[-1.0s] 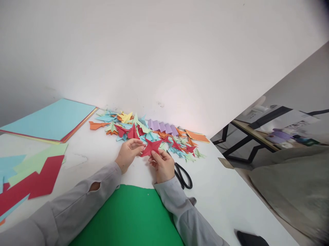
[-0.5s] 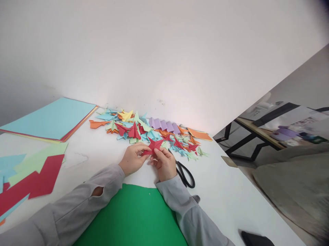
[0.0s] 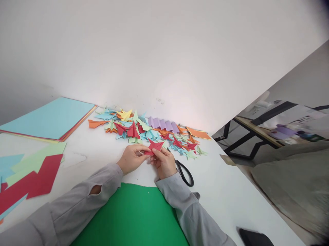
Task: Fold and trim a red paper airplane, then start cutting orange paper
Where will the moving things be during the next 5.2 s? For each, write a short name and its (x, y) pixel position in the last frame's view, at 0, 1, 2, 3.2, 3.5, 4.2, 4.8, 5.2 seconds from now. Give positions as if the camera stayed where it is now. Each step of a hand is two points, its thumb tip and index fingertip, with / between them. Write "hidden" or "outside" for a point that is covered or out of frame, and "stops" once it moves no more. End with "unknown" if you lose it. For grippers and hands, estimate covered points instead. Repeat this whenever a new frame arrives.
left hand: (150, 155)/(153, 152) (150, 149)/(144, 149) (149, 147)/(145, 150) (150, 150)/(142, 147) (151, 151)/(142, 147) (152, 152)/(142, 147) (152, 154)/(144, 147) (152, 153)/(145, 147)
right hand: (152, 149)/(153, 151) (150, 150)/(151, 155) (149, 149)/(151, 155) (150, 148)/(149, 155) (147, 152)/(151, 159) stops

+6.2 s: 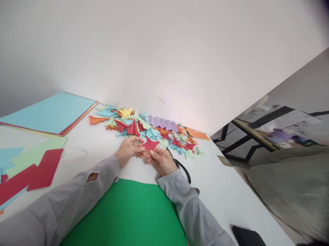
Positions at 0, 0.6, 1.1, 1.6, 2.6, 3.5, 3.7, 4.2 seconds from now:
left hand: (148, 148)/(143, 142) (151, 151)/(144, 144) (148, 145)/(144, 142) (150, 151)/(144, 150) (151, 154)/(148, 152) (151, 151)/(149, 148) (150, 150)/(149, 149) (153, 152)/(151, 151)
right hand: (149, 151)/(150, 154) (147, 151)/(149, 155) (152, 145)/(150, 150) (152, 144)/(152, 150) (151, 146)/(153, 152) (151, 147)/(154, 151) (151, 147)/(153, 151) (149, 149)/(151, 152)

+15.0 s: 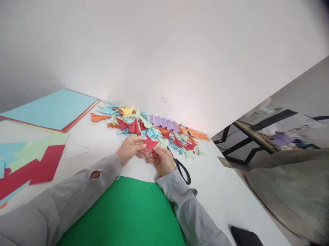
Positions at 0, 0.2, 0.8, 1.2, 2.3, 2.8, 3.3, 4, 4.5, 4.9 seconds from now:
left hand: (148, 145)/(147, 141) (148, 144)/(147, 138) (155, 150)/(153, 151) (152, 148)/(150, 148) (152, 150)/(147, 146) (150, 152)/(147, 140) (149, 152)/(147, 139) (152, 145)/(145, 145) stops
right hand: (152, 147)/(152, 153) (154, 145)/(154, 150) (157, 143)/(156, 150) (154, 145)/(155, 152) (150, 149)/(153, 150) (149, 150)/(152, 148) (148, 152)/(151, 150) (149, 150)/(152, 149) (145, 153)/(147, 149) (145, 151)/(147, 149)

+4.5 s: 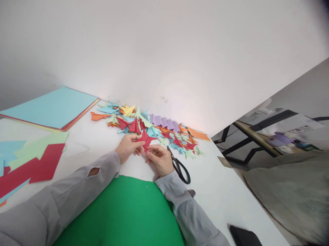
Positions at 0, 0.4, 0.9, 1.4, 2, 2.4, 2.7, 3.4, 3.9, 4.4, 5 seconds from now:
left hand: (149, 142)/(143, 142) (150, 144)/(143, 144) (147, 142)/(143, 136) (150, 147)/(147, 147) (148, 148)/(144, 146) (147, 148)/(144, 146) (146, 148)/(144, 146) (150, 147)/(146, 145) stops
right hand: (145, 153)/(146, 148) (145, 151)/(146, 148) (148, 148)/(149, 149) (151, 146)/(152, 147) (150, 147)/(154, 148) (150, 147)/(154, 149) (150, 146)/(154, 149) (149, 146)/(154, 149) (150, 145)/(154, 149) (148, 148)/(149, 152) (148, 147)/(149, 152)

